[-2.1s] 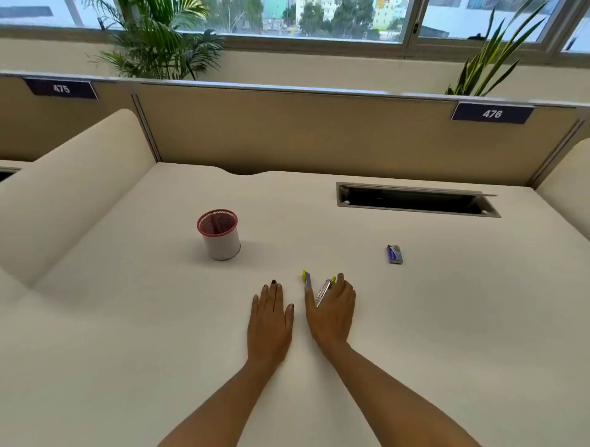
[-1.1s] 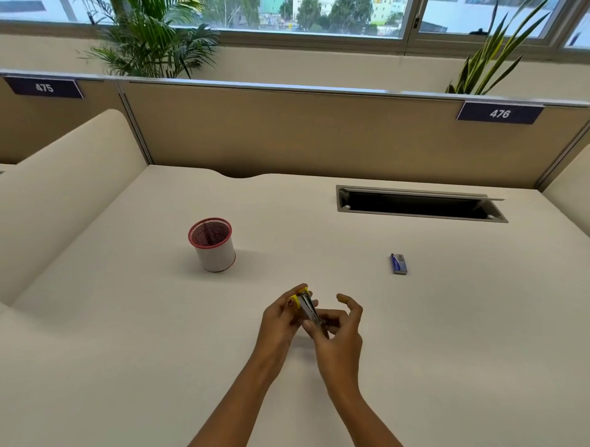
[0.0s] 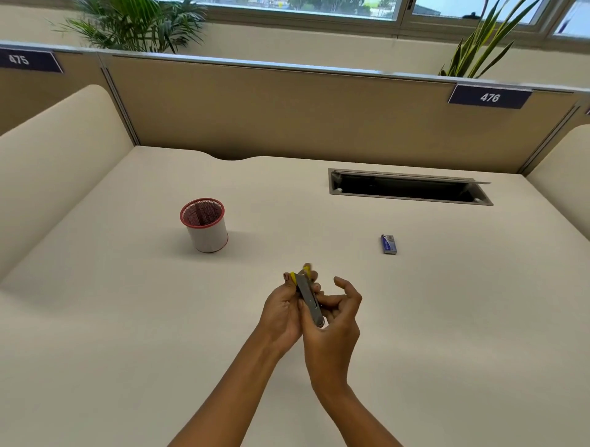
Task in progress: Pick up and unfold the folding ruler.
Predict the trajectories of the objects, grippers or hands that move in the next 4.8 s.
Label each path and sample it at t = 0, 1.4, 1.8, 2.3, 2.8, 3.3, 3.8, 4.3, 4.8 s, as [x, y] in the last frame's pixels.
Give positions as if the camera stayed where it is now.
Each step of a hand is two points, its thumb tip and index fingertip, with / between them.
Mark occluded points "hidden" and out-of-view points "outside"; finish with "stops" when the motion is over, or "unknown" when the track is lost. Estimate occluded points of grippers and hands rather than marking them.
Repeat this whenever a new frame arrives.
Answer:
metal stapler with yellow tips: [309, 297] [310, 290] [311, 288] [324, 287] [319, 293] [320, 300] [328, 285] [310, 297] [316, 304]
left hand: [302, 272]/[315, 269] [300, 269]/[322, 266] [306, 260]/[335, 265] [311, 261]/[302, 239] [315, 294]/[331, 303] [316, 291]/[335, 296] [326, 291]/[328, 282] [308, 277]/[320, 274] [292, 273]/[310, 279]
right hand: [300, 301]/[332, 279] [307, 294]/[333, 280] [315, 270]/[337, 259] [322, 272]/[350, 254] [326, 278]/[322, 261] [325, 284]/[334, 255] [312, 280]/[342, 262] [316, 277]/[333, 258] [346, 279]/[365, 270]

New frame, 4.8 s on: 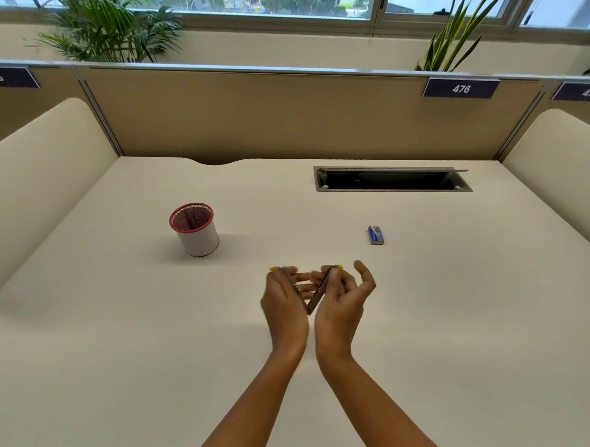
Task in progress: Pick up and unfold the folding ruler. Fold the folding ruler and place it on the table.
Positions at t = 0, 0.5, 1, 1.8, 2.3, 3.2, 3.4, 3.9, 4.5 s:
metal stapler with yellow tips: [308, 295] [295, 287] [294, 292] [317, 310] [324, 308] [325, 305] [324, 306] [314, 284] [317, 278]
left hand: [282, 267]/[300, 272] [249, 260]/[275, 259] [262, 252]/[288, 256] [294, 262]/[324, 269] [299, 263]/[327, 267] [302, 258]/[331, 262] [302, 259]/[331, 264] [300, 264]/[330, 266] [298, 273]/[316, 259]
right hand: [335, 269]/[352, 259] [341, 286]/[341, 282] [315, 304]/[298, 313] [308, 272]/[292, 301] [310, 263]/[295, 295] [311, 255]/[301, 291] [308, 260]/[300, 291] [306, 268]/[306, 301] [314, 277]/[313, 295]

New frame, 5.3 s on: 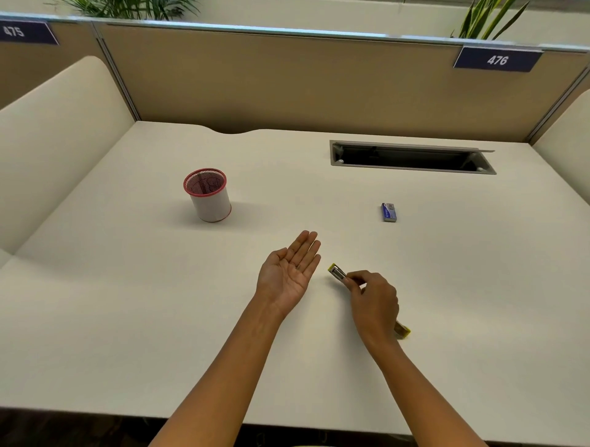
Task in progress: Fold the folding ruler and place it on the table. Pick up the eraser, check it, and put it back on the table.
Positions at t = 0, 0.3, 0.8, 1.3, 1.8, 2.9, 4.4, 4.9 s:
small blue staple box: [389, 212] [389, 212] [389, 212] [389, 212] [389, 212] [389, 212] [329, 243] [316, 257]
left hand: [292, 251]/[313, 237] [292, 254]/[312, 241] [297, 249]/[318, 238] [277, 245]/[300, 238] [254, 256]/[257, 242] [263, 261]/[259, 240] [312, 238]/[330, 245] [315, 242]/[338, 241]
right hand: [351, 278]/[349, 276] [350, 282]/[349, 279] [320, 264]/[316, 243] [295, 267]/[293, 235] [253, 203]/[254, 183] [260, 165]/[252, 158] [320, 254]/[336, 212] [324, 237]/[325, 205]

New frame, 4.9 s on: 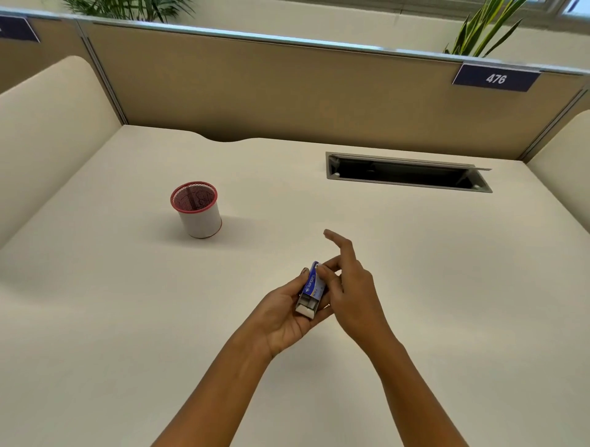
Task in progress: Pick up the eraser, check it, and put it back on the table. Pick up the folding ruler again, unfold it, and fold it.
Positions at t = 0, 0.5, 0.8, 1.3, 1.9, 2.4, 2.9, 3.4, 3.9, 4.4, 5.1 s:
metal stapler with yellow tips: [357, 325] [357, 325] [357, 325] [357, 325] [357, 325] [357, 325] [357, 325] [357, 325] [357, 325] [350, 321] [326, 317]
small blue staple box: [313, 288] [316, 268] [317, 268] [313, 273] [309, 272] [322, 279] [327, 278] [342, 254] [376, 231] stops
left hand: [311, 271]/[335, 270] [308, 258]/[333, 257] [305, 258]/[331, 254] [303, 264]/[328, 257] [299, 264]/[322, 255] [312, 270]/[339, 271] [316, 270]/[337, 274] [309, 276]/[333, 282] [301, 289]/[319, 296] [300, 296]/[317, 303] [319, 295]/[333, 299]
right hand: [321, 265]/[323, 231] [330, 280]/[344, 247] [316, 293]/[340, 256] [318, 285]/[344, 252] [347, 286]/[334, 283] [338, 302]/[333, 294] [327, 289]/[335, 251] [355, 266]/[342, 232] [383, 242]/[375, 221] [344, 303]/[346, 296] [318, 308]/[318, 299]

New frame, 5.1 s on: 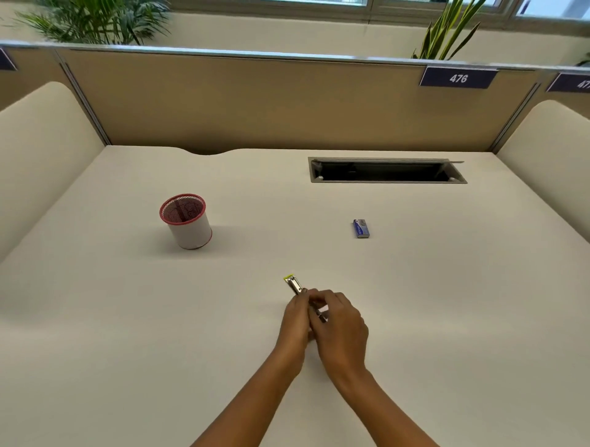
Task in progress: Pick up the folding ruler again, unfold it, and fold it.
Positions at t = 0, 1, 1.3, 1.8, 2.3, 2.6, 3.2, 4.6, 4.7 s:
metal stapler with yellow tips: [321, 314] [318, 381] [321, 380] [326, 377] [325, 365] [326, 352] [336, 358] [324, 356] [323, 358]
left hand: [311, 291]/[324, 295] [311, 294]/[321, 327] [316, 297]/[323, 324] [319, 295]/[328, 318] [317, 296]/[329, 311] [319, 300]/[341, 303] [338, 309]/[348, 317] [322, 311]/[340, 305] [321, 311]/[339, 307]
right hand: [311, 304]/[310, 296] [325, 281]/[314, 277] [325, 278]/[313, 276] [312, 306]/[309, 286] [327, 312]/[319, 285] [370, 305]/[362, 281] [342, 289]/[331, 267] [338, 286]/[330, 238] [338, 286]/[329, 239]

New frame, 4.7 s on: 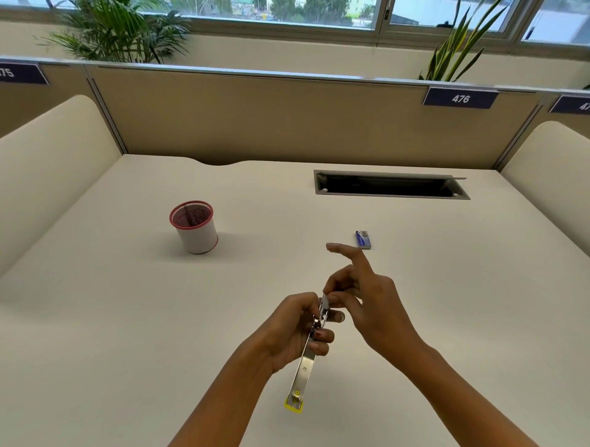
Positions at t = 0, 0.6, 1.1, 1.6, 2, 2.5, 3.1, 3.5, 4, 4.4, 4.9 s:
metal stapler with yellow tips: [312, 341] [310, 347] [313, 351] [315, 355] [315, 351] [309, 351] [297, 320] [316, 303] [315, 302] [326, 293] [333, 288]
right hand: [336, 291]/[328, 244] [330, 304]/[312, 266] [340, 308]/[327, 278] [337, 320]/[331, 292] [326, 309]/[331, 293] [330, 305]/[338, 277] [309, 346]/[300, 298] [314, 296]/[343, 263] [307, 300]/[331, 267] [315, 297]/[347, 261] [326, 295]/[354, 263]

